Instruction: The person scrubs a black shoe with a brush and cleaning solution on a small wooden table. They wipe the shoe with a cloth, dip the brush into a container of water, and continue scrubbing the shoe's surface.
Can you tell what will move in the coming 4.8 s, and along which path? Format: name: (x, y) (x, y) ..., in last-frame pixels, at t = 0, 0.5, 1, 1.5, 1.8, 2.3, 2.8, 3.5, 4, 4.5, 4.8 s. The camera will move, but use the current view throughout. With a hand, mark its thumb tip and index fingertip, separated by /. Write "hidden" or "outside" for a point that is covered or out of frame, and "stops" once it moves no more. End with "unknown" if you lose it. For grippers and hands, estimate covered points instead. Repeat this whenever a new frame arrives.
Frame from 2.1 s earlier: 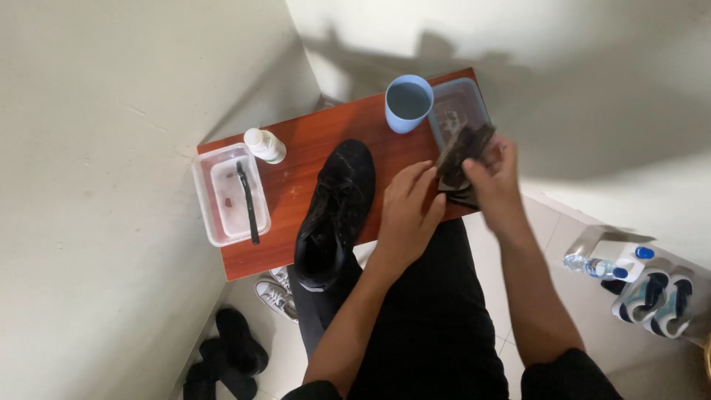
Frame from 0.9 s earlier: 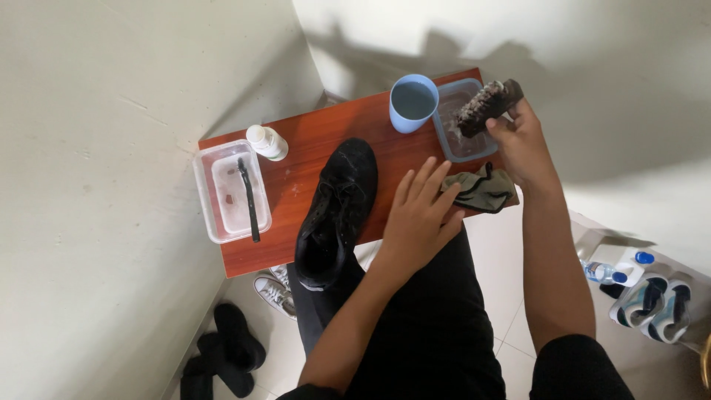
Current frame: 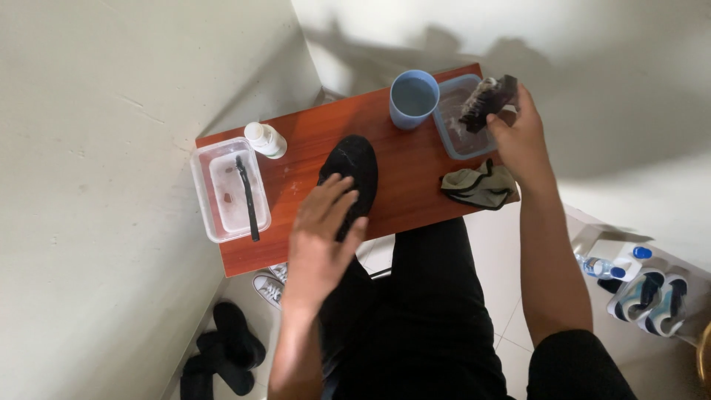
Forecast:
black shoe: (342, 191) (337, 212) (327, 196) (351, 210) (353, 209) (345, 213) (339, 213) (335, 212) stops
brown scrubbing brush: (489, 103) (468, 145) (394, 200) (416, 188) (433, 177) (392, 164) (387, 182) (379, 203) (389, 173) (385, 176) (403, 159)
left hand: (366, 218)/(357, 193) (313, 234)/(301, 225) (321, 223)/(319, 218) (377, 251)/(365, 229) (369, 254)/(366, 220) (363, 258)/(369, 221) (363, 255)/(369, 221) (362, 254)/(363, 223) (357, 248)/(356, 217) stops
right hand: (484, 114)/(518, 80) (474, 155)/(475, 123) (405, 208)/(397, 179) (428, 197)/(423, 166) (439, 191)/(437, 156) (405, 165)/(384, 150) (378, 201)/(364, 181) (363, 228)/(359, 211) (373, 193)/(382, 157) (371, 193)/(377, 161) (384, 175)/(396, 142)

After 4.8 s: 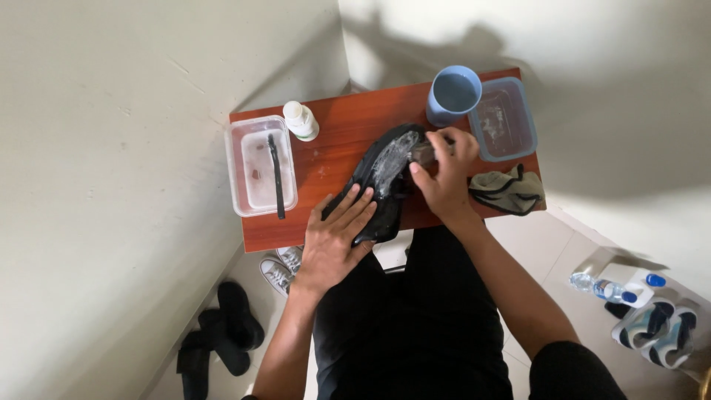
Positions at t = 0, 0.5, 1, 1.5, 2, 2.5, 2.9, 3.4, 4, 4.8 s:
brown scrubbing brush: (429, 151) (421, 144) (397, 185) (407, 179) (422, 141) (426, 135) (423, 154) (407, 185) (429, 163) (419, 168)
left hand: (375, 236)/(378, 203) (380, 240)/(385, 209) (379, 237)/(379, 223) (380, 236)/(379, 221) (382, 236)/(379, 222) (379, 235)/(375, 220) (374, 233)/(370, 217) (373, 233)/(368, 216) (371, 233)/(371, 210) (383, 231)/(388, 206)
right hand: (409, 165)/(424, 134) (401, 157)/(417, 123) (369, 217)/(370, 187) (386, 206)/(395, 169) (400, 153)/(416, 125) (412, 144)/(431, 122) (408, 164)/(420, 139) (388, 205)/(395, 167) (420, 172)/(431, 146) (407, 183)/(420, 156)

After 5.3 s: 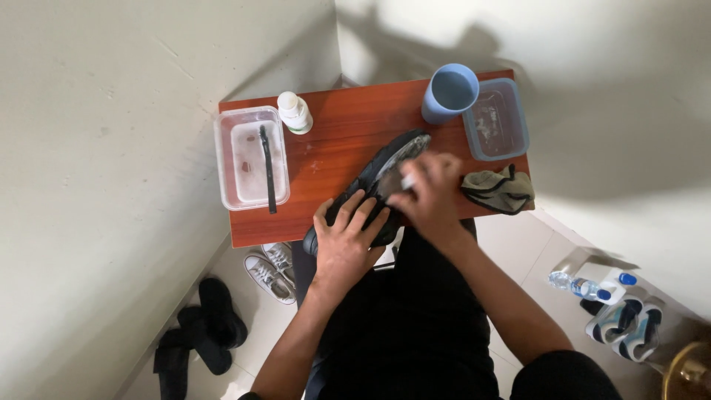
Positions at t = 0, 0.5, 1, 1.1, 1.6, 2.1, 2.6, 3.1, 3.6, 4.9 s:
brown scrubbing brush: (397, 181) (391, 183) (411, 166) (385, 202) (436, 137) (415, 160) (401, 167) (395, 157) (407, 166) (434, 147)
left hand: (380, 233)/(388, 214) (377, 237)/(384, 217) (381, 236)/(382, 218) (379, 233)/(380, 221) (379, 234)/(380, 219) (372, 228)/(368, 207) (358, 218)/(354, 197) (366, 228)/(361, 205) (377, 237)/(377, 219) (376, 235)/(379, 220)
right hand: (381, 206)/(400, 168) (385, 202)/(396, 168) (399, 184)/(414, 151) (379, 216)/(380, 185) (434, 147)/(450, 131) (410, 164)/(426, 145) (393, 180)/(404, 155) (392, 174)/(403, 139) (400, 181)/(412, 147) (432, 147)/(448, 125)

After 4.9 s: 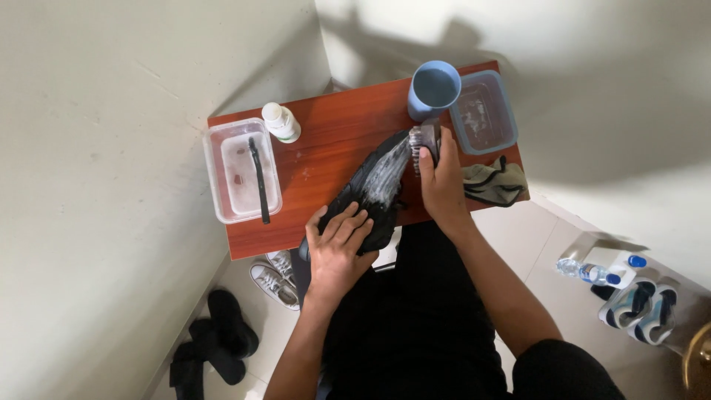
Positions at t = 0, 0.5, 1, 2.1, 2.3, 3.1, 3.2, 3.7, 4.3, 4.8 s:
black shoe: (364, 198) (362, 194) (357, 187) (353, 186) (355, 190) (364, 196) stops
brown scrubbing brush: (425, 146) (417, 162) (406, 175) (410, 183) (400, 180) (429, 150) (422, 157) (405, 173) (421, 163) (404, 173)
left hand: (372, 236)/(374, 222) (369, 237)/(366, 218) (362, 232)/(355, 210) (361, 232)/(354, 208) (371, 240)/(365, 215) (373, 237)/(374, 222) (371, 237)/(373, 222) (373, 237)/(372, 226) stops
right hand: (423, 146)/(438, 123) (402, 168)/(434, 145) (407, 187)/(423, 158) (411, 196)/(420, 166) (399, 195)/(411, 160) (427, 157)/(449, 134) (412, 170)/(439, 145) (405, 188)/(421, 155) (418, 177)/(433, 145) (403, 193)/(422, 159)

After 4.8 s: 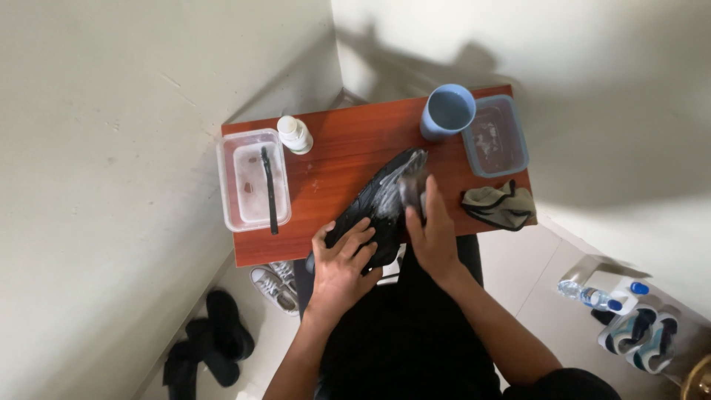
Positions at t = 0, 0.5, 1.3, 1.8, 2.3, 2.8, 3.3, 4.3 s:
brown scrubbing brush: (412, 191) (386, 216) (421, 180) (440, 152) (431, 159) (422, 185) (424, 177) (428, 166)
left hand: (380, 259)/(377, 247) (380, 256)/(379, 248) (380, 257)/(379, 248) (377, 255)/(374, 250) (369, 254)/(363, 249) (378, 260)/(372, 257) (378, 262)/(370, 261) (376, 260)/(370, 255)
right hand: (410, 212)/(431, 178) (388, 231)/(381, 204) (417, 199)/(438, 167) (435, 159)/(465, 132) (425, 163)/(450, 137) (422, 199)/(430, 166) (424, 189)/(430, 157) (425, 178)/(438, 146)

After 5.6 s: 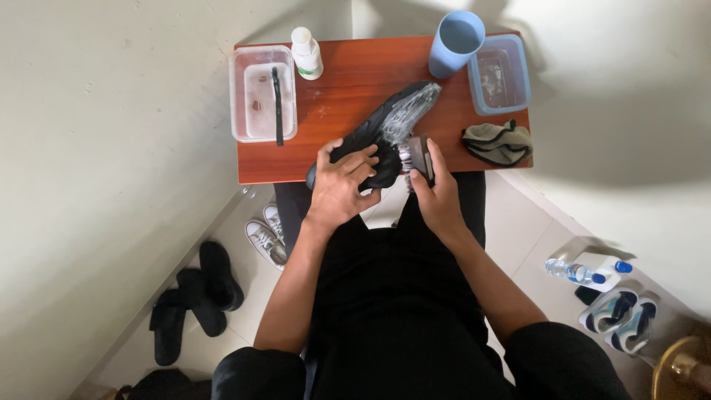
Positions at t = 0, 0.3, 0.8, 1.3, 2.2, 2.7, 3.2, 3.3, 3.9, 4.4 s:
brown scrubbing brush: (417, 161) (417, 162) (352, 160) (267, 187) (267, 169) (274, 164) stops
olive cloth with black trim: (497, 143) (497, 143) (497, 143) (497, 143) (497, 143) (497, 143) (502, 147) (484, 142) (468, 146) (449, 146)
left hand: (382, 182)/(374, 175) (394, 195)/(382, 170) (351, 193)/(320, 146) (262, 206)/(245, 177) (261, 185)/(246, 155) (282, 186)/(260, 162) (428, 184)/(424, 158) (450, 187)/(450, 163) (479, 166)/(469, 136) (445, 148)/(447, 139)
right hand: (410, 173)/(428, 140) (423, 166)/(428, 142) (355, 179)/(378, 128) (288, 194)/(286, 169) (291, 171)/(298, 167) (328, 162)/(338, 135) (473, 147)/(479, 136) (497, 139)/(494, 123) (491, 129)/(481, 127) (475, 125)/(475, 112)

